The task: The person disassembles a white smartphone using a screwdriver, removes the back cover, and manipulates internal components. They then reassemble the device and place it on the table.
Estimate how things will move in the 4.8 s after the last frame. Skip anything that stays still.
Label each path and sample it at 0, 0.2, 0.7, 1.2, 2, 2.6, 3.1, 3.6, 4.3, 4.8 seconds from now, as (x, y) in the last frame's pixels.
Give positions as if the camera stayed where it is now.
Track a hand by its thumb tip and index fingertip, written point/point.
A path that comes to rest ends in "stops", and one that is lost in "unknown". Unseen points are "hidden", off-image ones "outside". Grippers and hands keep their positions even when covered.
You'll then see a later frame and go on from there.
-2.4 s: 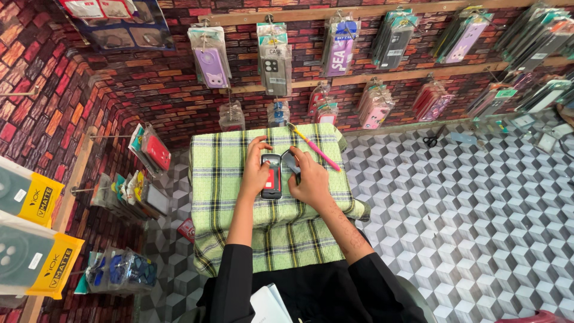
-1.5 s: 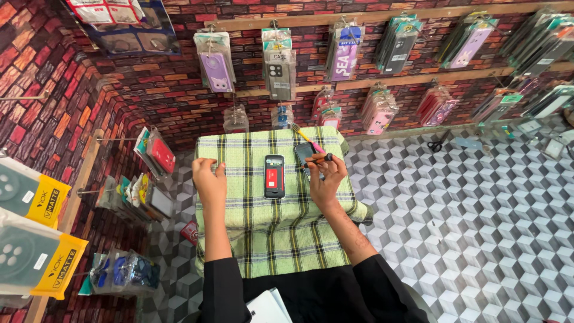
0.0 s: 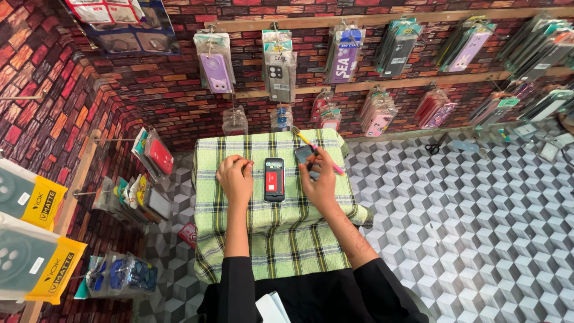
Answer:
orange and black screwdriver: (310, 161) (307, 160) (279, 153) (267, 156) (302, 147) (301, 170) stops
left hand: (251, 164)/(250, 164) (248, 165)/(247, 162) (249, 167)/(248, 163) (249, 168)/(247, 163) (270, 179)/(261, 160) (275, 176)/(266, 160) (276, 178)/(264, 158) (280, 182)/(265, 159) (279, 182)/(265, 159) (284, 192)/(267, 161)
right hand: (304, 167)/(320, 151) (302, 168)/(316, 149) (272, 162)/(292, 141) (263, 164)/(278, 143) (291, 153)/(319, 137) (295, 177)/(317, 154) stops

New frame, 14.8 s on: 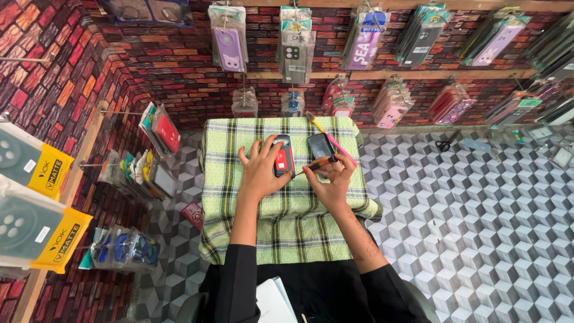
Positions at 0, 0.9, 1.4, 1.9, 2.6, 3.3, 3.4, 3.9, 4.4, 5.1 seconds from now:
orange and black screwdriver: (317, 165) (307, 173) (306, 171) (308, 168) (308, 168) (312, 170) (313, 170) (311, 171) (310, 174) (306, 173)
left hand: (290, 176)/(281, 145) (290, 176)/(282, 146) (290, 177)/(281, 146) (290, 176)/(281, 147) (290, 178)/(281, 147) (292, 180)/(282, 148) (293, 180)/(282, 148) (293, 181)/(284, 149) (294, 181)/(284, 148) (264, 160)/(261, 154)
right hand: (307, 170)/(334, 154) (308, 175)/(316, 167) (304, 174)/(316, 165) (305, 175)/(321, 161) (300, 175)/(320, 158) (309, 173)/(327, 164) (308, 174)/(327, 165) (305, 175)/(321, 165) (309, 177)/(317, 169) (301, 178)/(310, 166)

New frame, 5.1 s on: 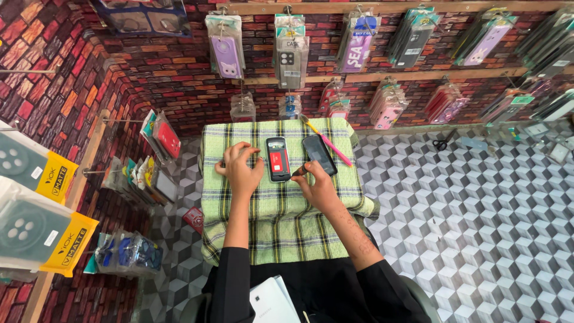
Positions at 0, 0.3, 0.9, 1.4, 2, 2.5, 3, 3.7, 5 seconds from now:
orange and black screwdriver: (301, 171) (302, 169) (308, 164) (303, 167) (288, 170) stops
left hand: (260, 160)/(258, 154) (264, 159)/(262, 159) (261, 159)/(262, 157) (255, 157)/(254, 157) (263, 160)/(261, 162) (256, 159)/(258, 158) (255, 162)/(269, 153) (261, 161)/(271, 152) (260, 157)/(264, 151)
right hand: (297, 176)/(305, 164) (298, 174)/(306, 162) (304, 166)/(326, 150) (300, 172)/(317, 163) (293, 178)/(294, 170) (290, 178)/(292, 173) (289, 180)/(291, 175) (288, 181)/(287, 174) (293, 179)/(289, 168)

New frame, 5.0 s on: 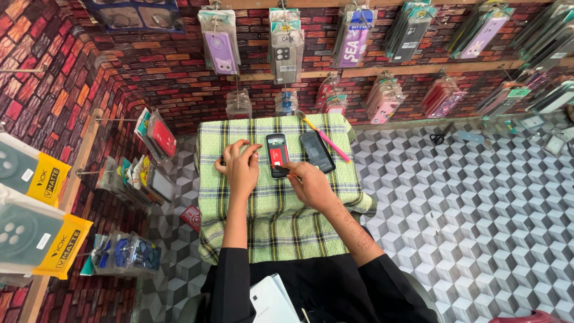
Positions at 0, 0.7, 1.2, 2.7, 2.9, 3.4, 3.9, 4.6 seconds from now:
orange and black screwdriver: (286, 166) (319, 161) (315, 161) (307, 164) stops
left hand: (257, 155)/(260, 149) (285, 172)/(262, 143) (276, 154)/(266, 134) (284, 165)/(262, 140) (284, 166)/(262, 143) (284, 166)/(264, 142) (278, 174)/(259, 133) (277, 181)/(265, 135)
right hand: (290, 177)/(286, 167) (318, 158)/(330, 154) (315, 159)/(327, 151) (303, 169)/(313, 155) stops

